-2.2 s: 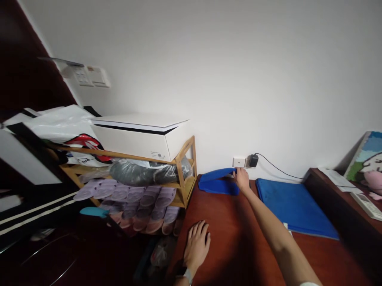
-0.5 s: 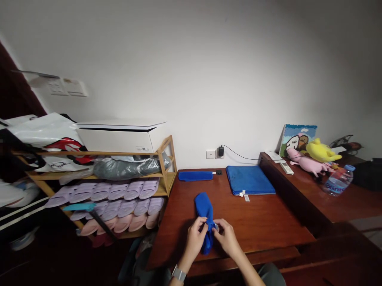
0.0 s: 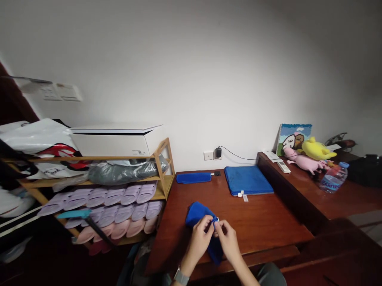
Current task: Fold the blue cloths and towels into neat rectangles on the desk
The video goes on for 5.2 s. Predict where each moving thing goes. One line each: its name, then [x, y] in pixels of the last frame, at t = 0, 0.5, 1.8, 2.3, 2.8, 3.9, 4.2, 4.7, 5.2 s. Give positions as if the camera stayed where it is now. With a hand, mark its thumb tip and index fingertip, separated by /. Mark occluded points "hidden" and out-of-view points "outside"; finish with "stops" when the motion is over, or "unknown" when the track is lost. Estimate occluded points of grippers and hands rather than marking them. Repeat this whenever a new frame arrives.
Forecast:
blue towel: [203, 222] [207, 218] [213, 193] [213, 221] [216, 229] [216, 234] stops
left hand: [214, 220]/[214, 223] [186, 194]/[184, 197] unknown
right hand: [216, 222]/[217, 231] [233, 208]/[236, 213] [291, 192]/[290, 192] [283, 233]/[282, 234] [277, 222]/[273, 219] [219, 209]/[219, 201] [257, 203]/[258, 200] [222, 204]/[223, 197] [259, 204]/[260, 199]

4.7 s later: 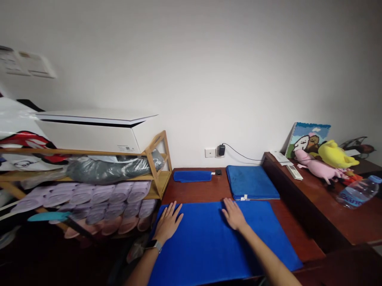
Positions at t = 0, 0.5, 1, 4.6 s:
blue towel: [217, 240] [215, 240] [214, 239] [180, 252]
left hand: [180, 215]/[180, 205] [179, 214]/[178, 204] [198, 225]/[200, 213] outside
right hand: [223, 210]/[224, 200] [263, 211]/[264, 205] [227, 219]/[225, 207] [162, 213]/[161, 211]

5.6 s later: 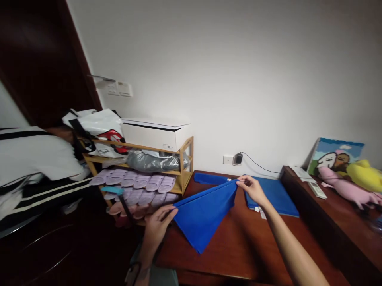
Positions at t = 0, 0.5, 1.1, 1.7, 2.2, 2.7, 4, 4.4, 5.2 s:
blue towel: [204, 213] [226, 219] [223, 232] [219, 225] [220, 234] [220, 234] [215, 235] [213, 231] [218, 235]
left hand: [176, 209]/[173, 209] [195, 184]/[191, 183] [200, 180]/[199, 181] [210, 225]/[211, 215] [207, 219]/[208, 210] [201, 235]/[199, 222] [201, 211]/[198, 202] [235, 216]/[234, 208] [211, 215]/[211, 204]
right hand: [236, 182]/[237, 181] [265, 193]/[266, 196] [255, 188]/[256, 190] [229, 230]/[232, 219] [236, 231]/[240, 221] [237, 214]/[238, 205] [234, 212]/[237, 204] [235, 213]/[236, 205] [237, 224]/[239, 214]

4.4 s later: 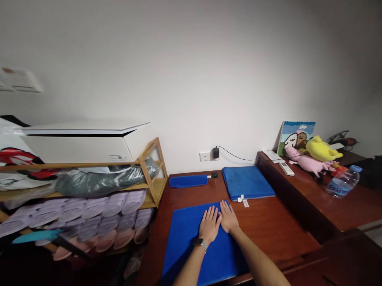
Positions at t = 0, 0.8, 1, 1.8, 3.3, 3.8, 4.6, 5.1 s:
blue towel: [198, 240] [205, 242] [199, 241] [199, 240] [208, 239] [251, 254] [247, 167] [247, 182]
left hand: [219, 217]/[218, 207] [193, 224]/[192, 212] [220, 229]/[222, 216] [211, 247]/[213, 230] [166, 269]/[176, 254] [207, 225]/[207, 227] [230, 178]/[232, 179] [212, 210]/[217, 204]
right hand: [220, 213]/[220, 203] [222, 224]/[224, 212] [223, 224]/[223, 212] [222, 243]/[223, 228] [267, 254]/[250, 244] [313, 230]/[297, 217] [275, 174]/[272, 173] [268, 194]/[266, 194]

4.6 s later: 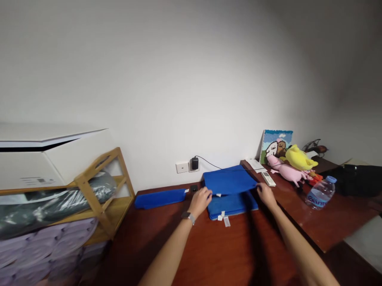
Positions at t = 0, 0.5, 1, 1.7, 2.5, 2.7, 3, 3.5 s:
blue towel: [229, 180] [230, 197] stops
blue towel: [160, 199] [160, 199] [160, 199] [173, 227] outside outside outside outside
left hand: [210, 196]/[212, 196] [188, 238]/[194, 228] [137, 265]/[141, 252] [135, 267]/[141, 253] outside unknown
right hand: [258, 188]/[255, 187] [252, 212]/[250, 210] [191, 222]/[186, 218] [184, 258]/[176, 249] outside outside outside outside/[164, 284]

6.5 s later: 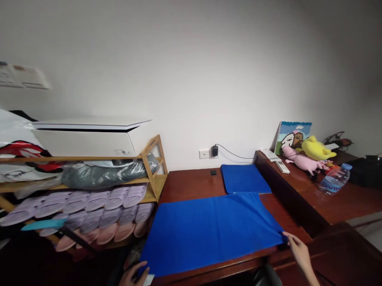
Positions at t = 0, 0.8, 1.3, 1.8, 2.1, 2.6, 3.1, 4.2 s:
blue towel: [210, 230] [212, 234] [216, 235] [215, 234] [215, 233] [214, 236] [218, 236] [215, 234]
right hand: [286, 235]/[286, 233] [259, 228]/[258, 219] [251, 208]/[251, 200] [253, 206]/[253, 199] [254, 206]/[255, 199] [252, 205]/[254, 198] [198, 216]/[198, 205] [256, 206]/[257, 199]

